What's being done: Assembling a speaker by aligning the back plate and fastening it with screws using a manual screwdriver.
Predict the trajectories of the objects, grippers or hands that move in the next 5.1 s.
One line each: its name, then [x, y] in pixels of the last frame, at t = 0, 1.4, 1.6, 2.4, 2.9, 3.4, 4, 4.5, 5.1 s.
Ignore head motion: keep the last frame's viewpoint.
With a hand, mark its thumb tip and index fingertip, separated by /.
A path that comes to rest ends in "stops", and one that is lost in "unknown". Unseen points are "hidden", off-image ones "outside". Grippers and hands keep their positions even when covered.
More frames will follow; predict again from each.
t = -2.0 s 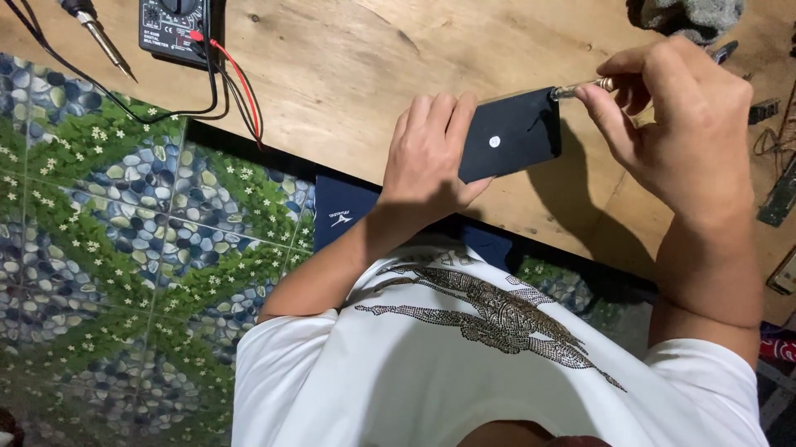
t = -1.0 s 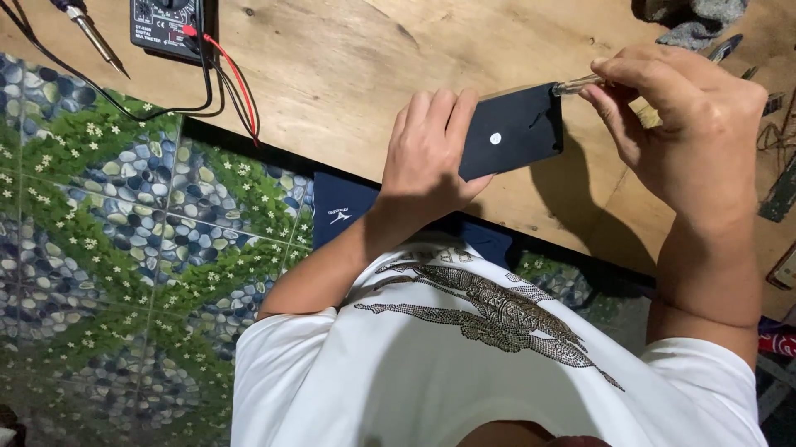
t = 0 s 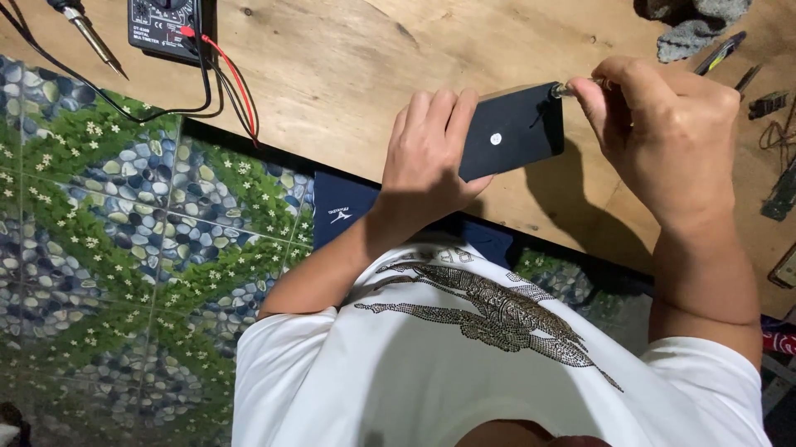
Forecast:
screwdriver with clear amber handle: [572, 88] [568, 88] [566, 88] [560, 86] [555, 87] [563, 84] stops
right hand: [578, 69]/[606, 72] [577, 78]/[590, 77] [577, 78]/[585, 76] [563, 87]/[573, 83] [561, 91]/[564, 79] [564, 87]/[582, 79] [566, 85]/[581, 79] [570, 88]/[584, 81] [569, 81]/[594, 73]

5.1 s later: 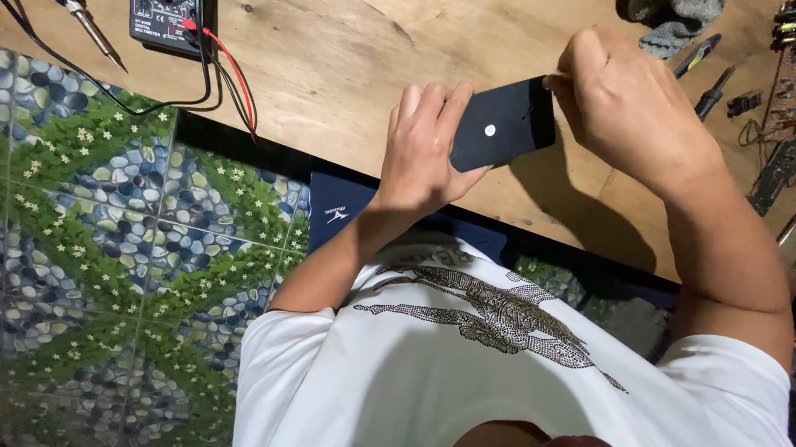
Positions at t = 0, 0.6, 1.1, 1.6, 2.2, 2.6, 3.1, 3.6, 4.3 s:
screwdriver with clear amber handle: [555, 78] hidden hidden hidden [553, 84] [569, 80] [578, 75] [568, 78] [570, 81]
right hand: [560, 75]/[583, 67] [556, 76]/[581, 71] [560, 90]/[570, 81] [565, 92]/[570, 81] [570, 94]/[571, 80] [559, 81]/[576, 63] [551, 69]/[578, 63] [542, 77]/[572, 67] [544, 82]/[577, 69]

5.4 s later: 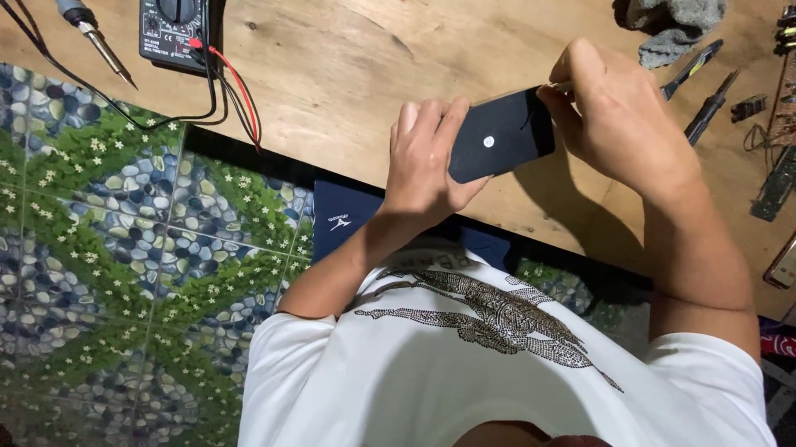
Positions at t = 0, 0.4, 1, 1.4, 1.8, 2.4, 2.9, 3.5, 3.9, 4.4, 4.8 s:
right hand: [548, 88]/[566, 75] [549, 93]/[562, 84] [555, 92]/[567, 83] [552, 90]/[569, 77] [542, 96]/[564, 67] [547, 93]/[570, 65] [557, 98]/[563, 73] [554, 84]/[577, 66] [564, 98]/[565, 82] [570, 96]/[565, 85] [564, 91]/[565, 83]

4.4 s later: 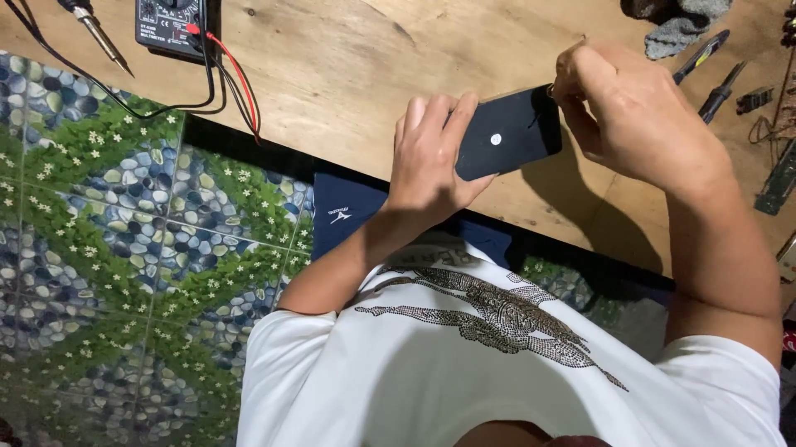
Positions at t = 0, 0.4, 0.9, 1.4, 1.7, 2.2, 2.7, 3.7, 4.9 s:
right hand: [573, 93]/[569, 82] [567, 88]/[569, 80] [567, 88]/[581, 78] [565, 85]/[580, 74] [568, 93]/[566, 80] [566, 94]/[573, 86] [592, 69]/[624, 112] [623, 45]/[589, 67] [609, 43]/[583, 74]

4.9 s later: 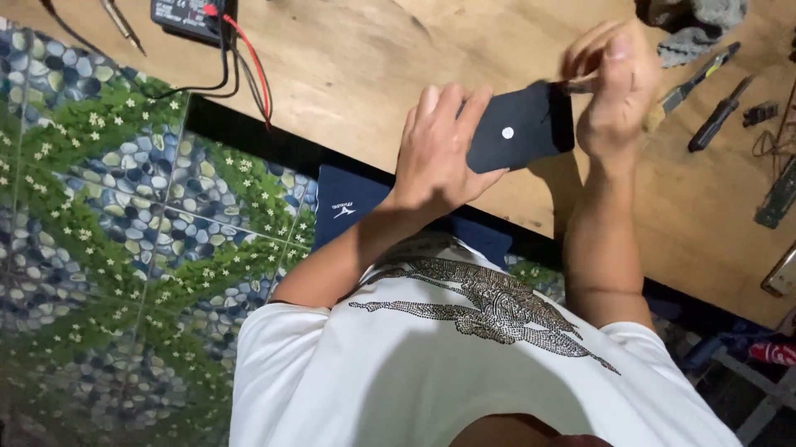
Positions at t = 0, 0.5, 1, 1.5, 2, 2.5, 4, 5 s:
black speaker box: [511, 129] [512, 133] [533, 133] [537, 94] [588, 82] [579, 101] [492, 130] [483, 121]
screwdriver with clear amber handle: [582, 84] [602, 86] [598, 116] [593, 146] hidden hidden [556, 156] [534, 165]
left hand: [506, 163]/[491, 88] [506, 162]/[491, 90] [529, 170]/[505, 103] [500, 94]/[540, 102] [518, 108]/[552, 140] [551, 181]/[544, 126] [477, 132]/[507, 88] [474, 151]/[495, 66]
right hand: [622, 38]/[594, 69] [575, 76]/[603, 72] unknown

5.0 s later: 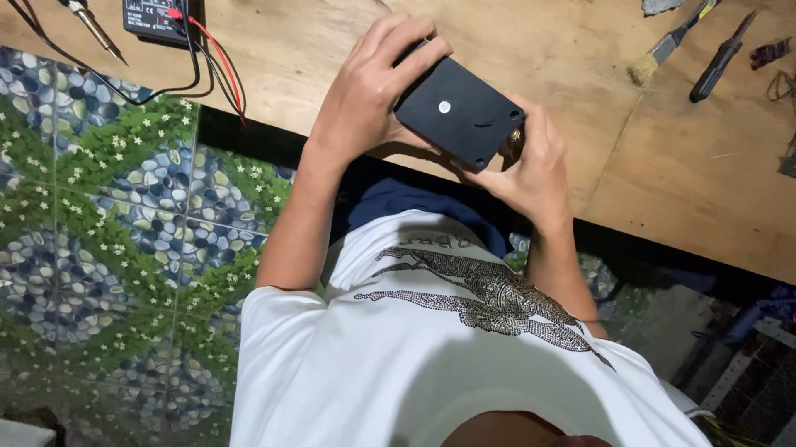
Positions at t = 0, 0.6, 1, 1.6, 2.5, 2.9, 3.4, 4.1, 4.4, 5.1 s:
black speaker box: [450, 106] [440, 123] [447, 103] [445, 108] [447, 122] [448, 123] [464, 116] [458, 93] [466, 78] [471, 98]
screwdriver with clear amber handle: [511, 145] [493, 173] [485, 176] [490, 182] [498, 183] [509, 175] [507, 186] [509, 175] [502, 168] [515, 182]
left hand: [445, 137]/[446, 47] [422, 167]/[446, 65] [451, 187]/[399, 42] [466, 181]/[436, 51] [462, 179]/[457, 79] [453, 185]/[450, 82] [473, 179]/[470, 69] [475, 179]/[428, 29] [485, 158]/[438, 14] [447, 150]/[497, 26]
right hand: [459, 159]/[505, 100] [441, 168]/[492, 133] [425, 173]/[491, 156] [463, 182]/[486, 158] [466, 198]/[482, 149] [469, 215]/[488, 135] [485, 202]/[470, 136] [496, 182]/[508, 121] [511, 157]/[517, 117] [518, 144]/[512, 119]

